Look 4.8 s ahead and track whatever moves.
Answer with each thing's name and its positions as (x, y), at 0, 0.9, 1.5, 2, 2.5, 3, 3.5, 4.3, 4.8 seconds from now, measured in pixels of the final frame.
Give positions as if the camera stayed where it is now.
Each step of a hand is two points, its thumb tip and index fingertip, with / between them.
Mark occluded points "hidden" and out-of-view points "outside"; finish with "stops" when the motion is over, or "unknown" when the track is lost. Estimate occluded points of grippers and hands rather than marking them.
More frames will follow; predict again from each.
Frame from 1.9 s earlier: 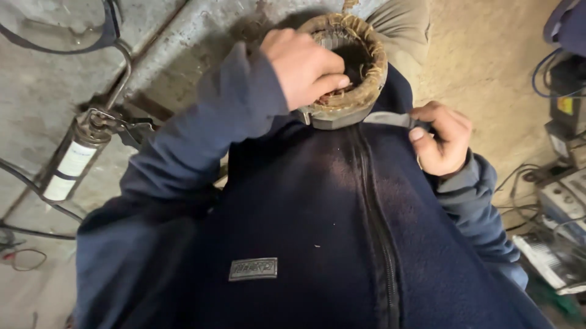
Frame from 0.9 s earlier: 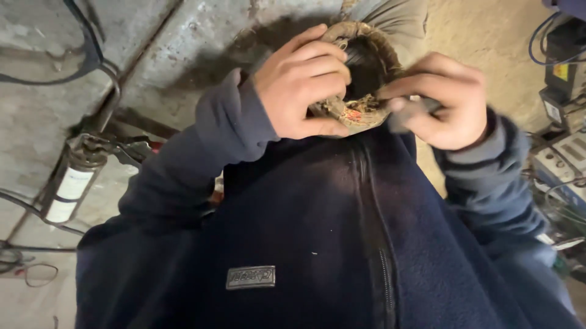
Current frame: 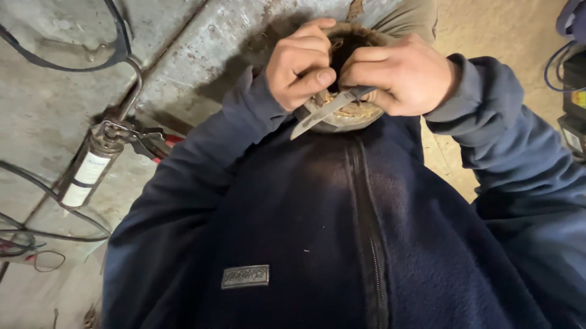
round motor stator with windings: (348, 78) (320, 56) (302, 39) (294, 26) (295, 22) (295, 22) (295, 22) (301, 6) (291, 1)
small knife with dark handle: (337, 103) (282, 104) (289, 25) (279, 56) (305, 77) (305, 83) (299, 79) (317, 78) (312, 71)
left hand: (334, 81)/(320, 80) (304, 70)/(291, 69) (246, 82)/(243, 65) (250, 72)/(245, 66) (266, 83)/(274, 96) (276, 75)/(282, 98) (288, 86)/(281, 83) (307, 76)/(274, 34) (285, 68)/(274, 31)
right hand: (371, 94)/(347, 85) (313, 100)/(301, 87) (309, 52)/(317, 43) (276, 76)/(275, 52) (330, 94)/(314, 63) (327, 103)/(307, 75) (325, 102)/(308, 74) (338, 100)/(321, 71) (336, 96)/(318, 69)

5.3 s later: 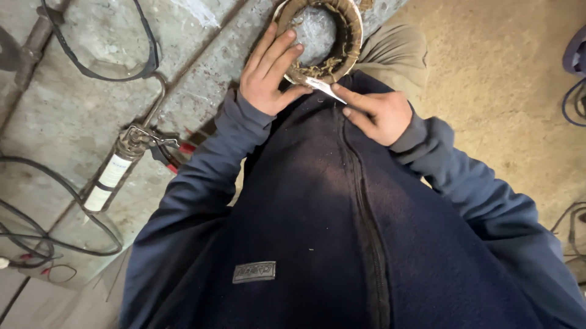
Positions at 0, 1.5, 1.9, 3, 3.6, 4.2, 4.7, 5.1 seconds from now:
round motor stator with windings: (317, 38) (315, 43) (312, 43) (311, 49) stops
small knife with dark handle: (331, 93) (353, 97) (345, 102) (336, 106) (351, 109) (352, 112) stops
left hand: (309, 88)/(299, 47) (305, 83)/(297, 73) (299, 67)/(296, 65) (286, 92)/(294, 78) (300, 104)/(310, 91) (289, 97)/(298, 81) (297, 101)/(306, 85) (298, 101)/(307, 88)
right hand: (344, 114)/(330, 89) (360, 119)/(360, 94) (357, 123)/(353, 93) (348, 124)/(342, 100) (362, 128)/(360, 106) (363, 127)/(354, 111) stops

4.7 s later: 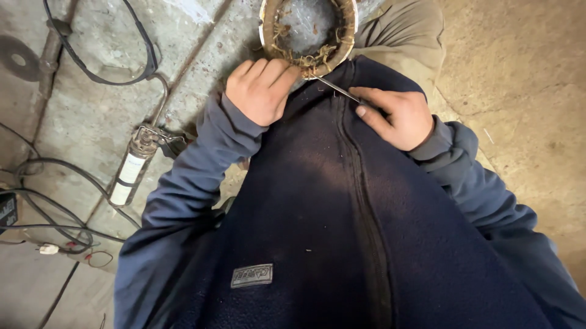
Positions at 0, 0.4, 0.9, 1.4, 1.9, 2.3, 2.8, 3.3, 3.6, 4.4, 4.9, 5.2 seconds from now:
small knife with dark handle: (345, 92) (345, 94) (344, 94) (343, 89) (328, 81) (309, 78) (333, 88) (331, 65) (317, 78) (303, 77) (294, 80) (299, 80)
left hand: (287, 84)/(295, 66) (288, 84)/(296, 70) (259, 80)/(264, 73) (210, 59)/(214, 52) (267, 79)/(274, 45) (248, 73)/(266, 45) (289, 78)/(292, 76) (281, 77)/(282, 75) (275, 78)/(276, 78) (314, 84)/(323, 80) (292, 96)/(306, 93) (292, 93)/(306, 89)
right hand: (360, 110)/(353, 91) (359, 113)/(353, 92) (358, 113)/(352, 92) (363, 109)/(353, 90) (353, 95)/(341, 75) (333, 91)/(322, 74) (351, 107)/(344, 90) (359, 71)/(350, 55) (349, 95)/(335, 72) (333, 86)/(342, 78) (320, 92)/(341, 95) (303, 81)/(322, 79)

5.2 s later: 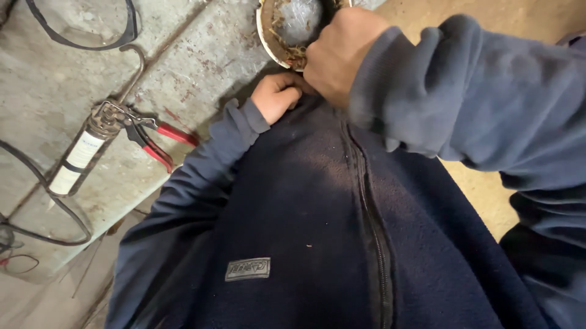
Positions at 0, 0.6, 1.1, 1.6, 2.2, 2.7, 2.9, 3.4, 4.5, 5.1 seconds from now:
small knife with dark handle: (323, 72) (328, 76) (337, 75) (346, 74) (342, 79) (365, 80) (376, 82) (351, 97) (347, 91) (344, 92)
scrap of brown insulation and twine: hidden hidden hidden (308, 76) (313, 78) (325, 95) (302, 100) (148, 56) (145, 46) (145, 46)
left hand: (297, 94)/(309, 92) (296, 95)/(307, 93) (295, 89)/(304, 87) (297, 76)/(308, 81) (309, 87)/(313, 90) (320, 105)/(319, 105) (285, 109)/(287, 108) (150, 72)/(137, 56) (281, 84)/(303, 54) (276, 86)/(302, 58)
right hand: (329, 73)/(346, 74) (363, 85)/(365, 80) (346, 75)/(353, 73) (381, 83)/(364, 68) (367, 96)/(358, 76) (378, 96)/(374, 78) (382, 101)/(380, 84) (364, 112)/(358, 96) (360, 102)/(351, 91) (362, 108)/(354, 93)

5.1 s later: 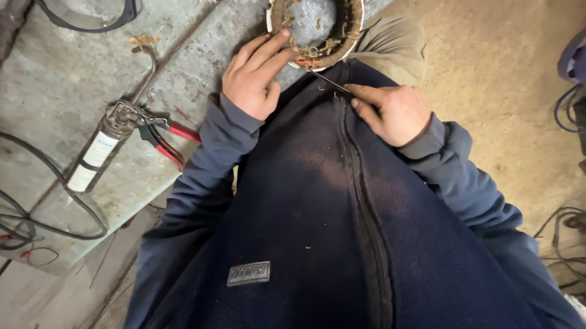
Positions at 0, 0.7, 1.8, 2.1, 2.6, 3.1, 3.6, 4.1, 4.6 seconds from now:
small knife with dark handle: (337, 86) (337, 82) (336, 82) (333, 80) (336, 82) (335, 83) (331, 81) (333, 83) (356, 82)
left hand: (266, 78)/(292, 49) (271, 76)/(293, 49) (297, 74)/(289, 66) (296, 72)/(287, 68) (233, 56)/(227, 53) (301, 81)/(292, 78) (299, 75)/(291, 72) (297, 73)/(291, 69) (291, 78)/(294, 71)
right hand: (355, 103)/(347, 87) (354, 102)/(346, 82) (358, 105)/(349, 84) (354, 101)/(345, 80) (358, 106)/(350, 85) (357, 106)/(347, 86) (348, 100)/(339, 80) (353, 103)/(344, 84) (373, 105)/(368, 90)

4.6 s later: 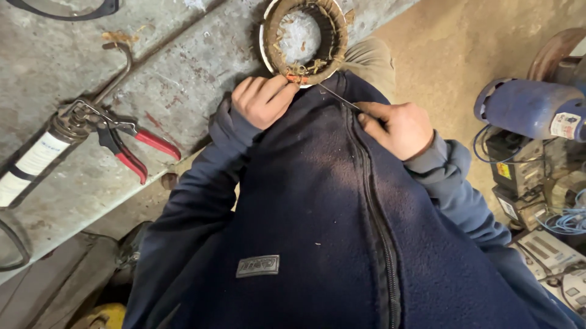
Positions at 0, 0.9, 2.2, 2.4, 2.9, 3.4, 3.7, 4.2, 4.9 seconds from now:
small knife with dark handle: (346, 101) (343, 105) (340, 98) (337, 97) (337, 99) (333, 98) (332, 99) (328, 100) (338, 105)
left hand: (290, 92)/(295, 85) (283, 86)/(279, 84) (290, 85)/(290, 81) (292, 84)/(291, 80) (292, 86)/(291, 77) (294, 95)/(301, 85) (296, 96)/(303, 83) (291, 99)/(298, 87) (302, 94)/(286, 88)
right hand: (361, 121)/(356, 109) (359, 122)/(354, 108) (352, 116)/(350, 96) (348, 115)/(348, 97) (343, 113)/(348, 101) (342, 114)/(338, 101) (344, 114)/(341, 102) (347, 119)/(340, 103) (352, 122)/(350, 110)

